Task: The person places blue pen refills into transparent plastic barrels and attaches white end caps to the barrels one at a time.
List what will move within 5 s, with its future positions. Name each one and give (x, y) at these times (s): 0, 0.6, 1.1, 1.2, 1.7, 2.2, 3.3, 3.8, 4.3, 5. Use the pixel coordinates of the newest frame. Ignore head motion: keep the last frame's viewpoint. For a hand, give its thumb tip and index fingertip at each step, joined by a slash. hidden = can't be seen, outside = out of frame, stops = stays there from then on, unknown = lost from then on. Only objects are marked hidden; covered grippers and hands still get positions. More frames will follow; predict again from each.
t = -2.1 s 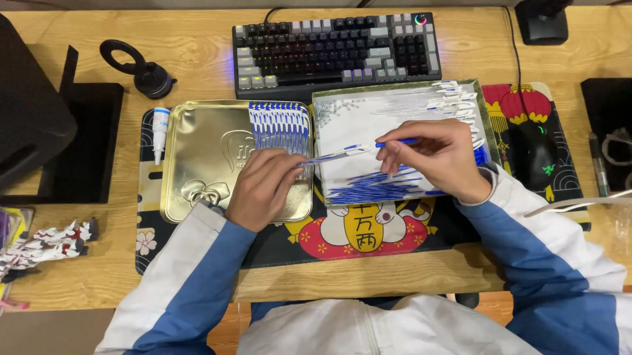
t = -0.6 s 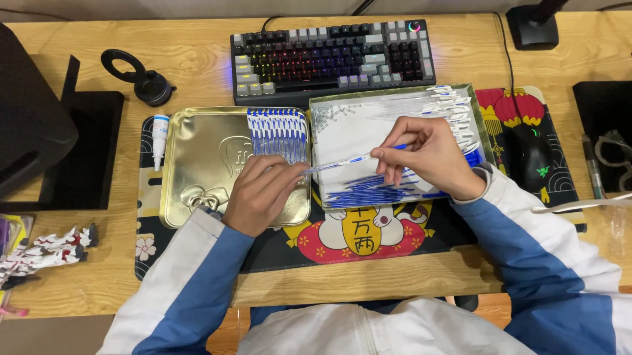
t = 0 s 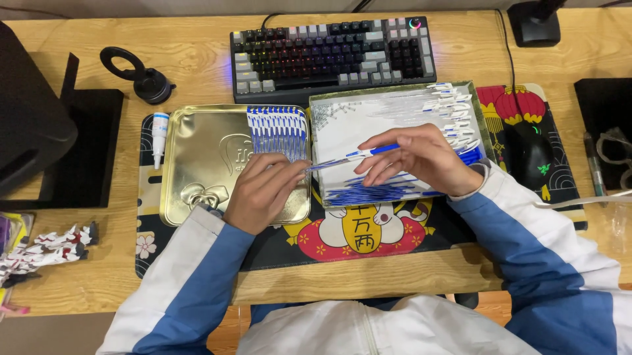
clear pen barrel with white clip: (334, 163) (334, 171) (343, 172) (343, 173) (337, 173) (297, 152) (247, 146) stops
blue pen plunger: (385, 149) (366, 167) (381, 160) (383, 161) (368, 151) (312, 117) (244, 112) stops
left hand: (298, 175)/(307, 164) (301, 178)/(311, 167) (310, 184)/(319, 171) (310, 184)/(320, 170) (315, 191)/(327, 163) (293, 174)/(296, 143) (255, 156)/(240, 137) (257, 153)/(245, 131) (261, 154)/(248, 131) (262, 152)/(248, 125)
right hand: (398, 139)/(361, 148) (372, 165)/(363, 165) (352, 169)/(350, 163) (351, 171)/(348, 166) (349, 170)/(339, 160) (351, 167)/(332, 155) (367, 161)/(359, 159) (405, 138)/(400, 128) (416, 137)/(413, 126) (414, 134)/(414, 130)

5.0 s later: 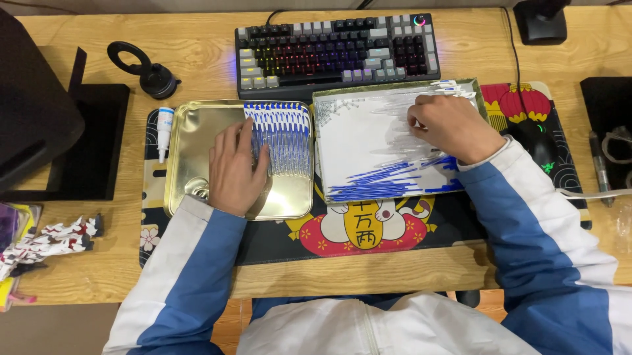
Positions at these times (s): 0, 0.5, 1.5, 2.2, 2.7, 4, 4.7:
clear pen barrel with white clip: hidden hidden (366, 154) (338, 158) (332, 147) (333, 148) (323, 138)
left hand: (265, 147)/(251, 120) (264, 145)/(251, 119) (283, 157)/(292, 130) (298, 168)/(307, 152) (294, 165)/(304, 149) (291, 162)/(304, 149) (285, 158)/(295, 144)
right hand: (417, 131)/(417, 127) (413, 130)/(420, 125) (349, 155)/(350, 155) (359, 114)/(335, 136) (351, 142)/(337, 122) (354, 141)/(348, 136) (349, 121)/(348, 111)

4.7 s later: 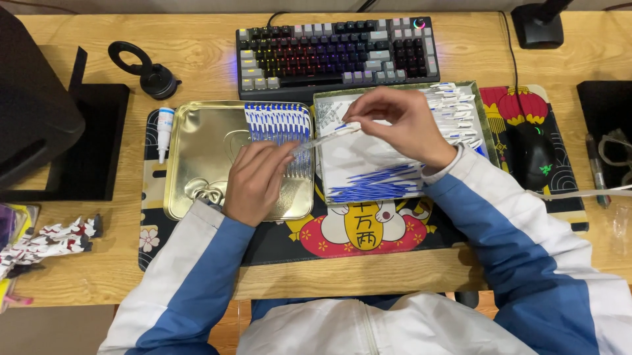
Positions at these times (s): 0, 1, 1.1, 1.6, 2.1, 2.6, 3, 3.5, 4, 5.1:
clear pen barrel with white clip: (325, 139) (321, 143) (319, 144) (322, 143) (321, 143) (320, 142) (323, 144) (324, 145) (328, 149) (327, 154)
blue pen refill: hidden hidden hidden hidden (384, 160) (424, 109) (406, 113) (417, 111) (332, 148) (316, 157)
left hand: (287, 159)/(297, 144) (290, 161)/(298, 153) (290, 163)/(299, 154) (290, 162)/(298, 155) (288, 160)/(298, 152) (288, 162)/(297, 152) (290, 163)/(300, 153) stops
right hand: (351, 122)/(351, 112) (355, 155)/(339, 124) (355, 174)/(350, 164) (361, 192)/(364, 188) (377, 159)/(370, 169) (400, 124)/(393, 127) (388, 126)/(376, 132) (393, 126)/(384, 131) (390, 158)/(370, 140) (455, 172)/(453, 173)

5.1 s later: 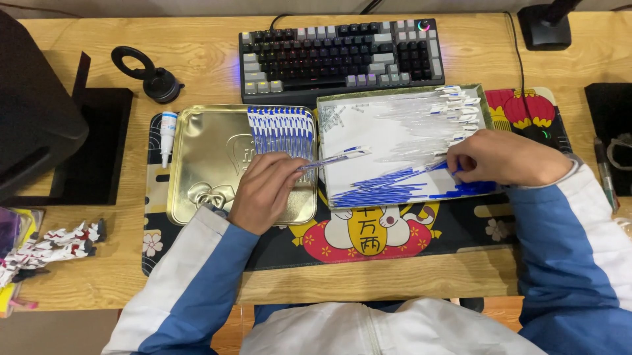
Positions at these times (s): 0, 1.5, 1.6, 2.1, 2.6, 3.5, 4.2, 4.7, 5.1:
clear pen barrel with white clip: (329, 160) (336, 164) (336, 163) (337, 167) (337, 170) (330, 156) (332, 169) (349, 175) (288, 148)
blue pen refill: (318, 163) (326, 166) (326, 164) (327, 168) (329, 171) (321, 158) (324, 170) (337, 176) (286, 151)
blue pen plunger: (458, 170) (388, 159) (388, 157) (389, 161) (384, 156) (375, 146) (373, 165) (390, 169) (311, 119)
left hand: (297, 174)/(305, 163) (298, 172)/(309, 158) (297, 171)/(307, 159) (301, 173)/(311, 160) (304, 175)/(313, 162) (292, 167)/(302, 152) (299, 175)/(308, 161) (313, 182)/(319, 171) (286, 165)/(289, 141)
right hand: (459, 178)/(457, 178) (381, 164)/(365, 184) (379, 163)/(364, 180) (375, 165)/(344, 157) (366, 161)/(334, 165) (390, 146)/(374, 150) (375, 169)/(358, 164) (351, 174)/(342, 177) (363, 147)/(345, 124)

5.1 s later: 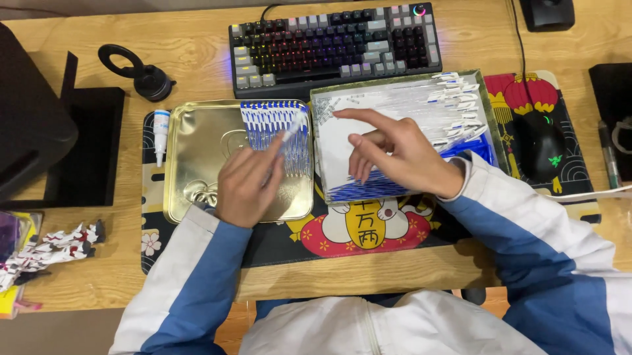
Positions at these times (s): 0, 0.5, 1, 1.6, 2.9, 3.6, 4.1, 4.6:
clear pen barrel with white clip: (280, 143) (239, 143) (243, 142) stops
blue pen refill: (278, 146) (239, 149) hidden hidden hidden hidden hidden hidden
blue pen plunger: (302, 112) (239, 117) (240, 114) (239, 111) (239, 111) (239, 111) hidden hidden
clear pen barrel with white clip: hidden hidden hidden hidden (407, 127) (382, 139) (337, 167) (340, 154)
left hand: (279, 160)/(280, 137) (246, 154)/(238, 132) (250, 149)/(238, 132) (254, 147)/(236, 126) (257, 146)/(241, 126) (256, 146)/(240, 124) (309, 173)/(317, 148) (307, 163)/(314, 152)
right hand: (355, 140)/(336, 117) (371, 142)/(346, 131) (391, 145)/(387, 137) (412, 136)/(411, 125) (393, 128)/(394, 123) (368, 143)/(362, 140) (342, 169)/(337, 164) (362, 115)/(347, 120)

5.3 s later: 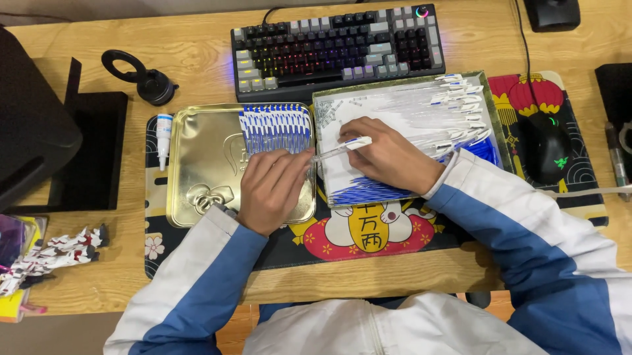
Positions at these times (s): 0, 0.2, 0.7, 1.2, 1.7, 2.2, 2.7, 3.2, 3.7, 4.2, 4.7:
right hand: (349, 150)/(348, 148) (348, 150)/(356, 155) (352, 143)/(357, 145) (342, 145)/(340, 146) (337, 169)/(330, 164) (344, 166)/(332, 159) (346, 163)/(338, 154) (355, 120)/(351, 118) (359, 120)/(356, 120) (366, 127)/(361, 127) (366, 119)/(361, 121)

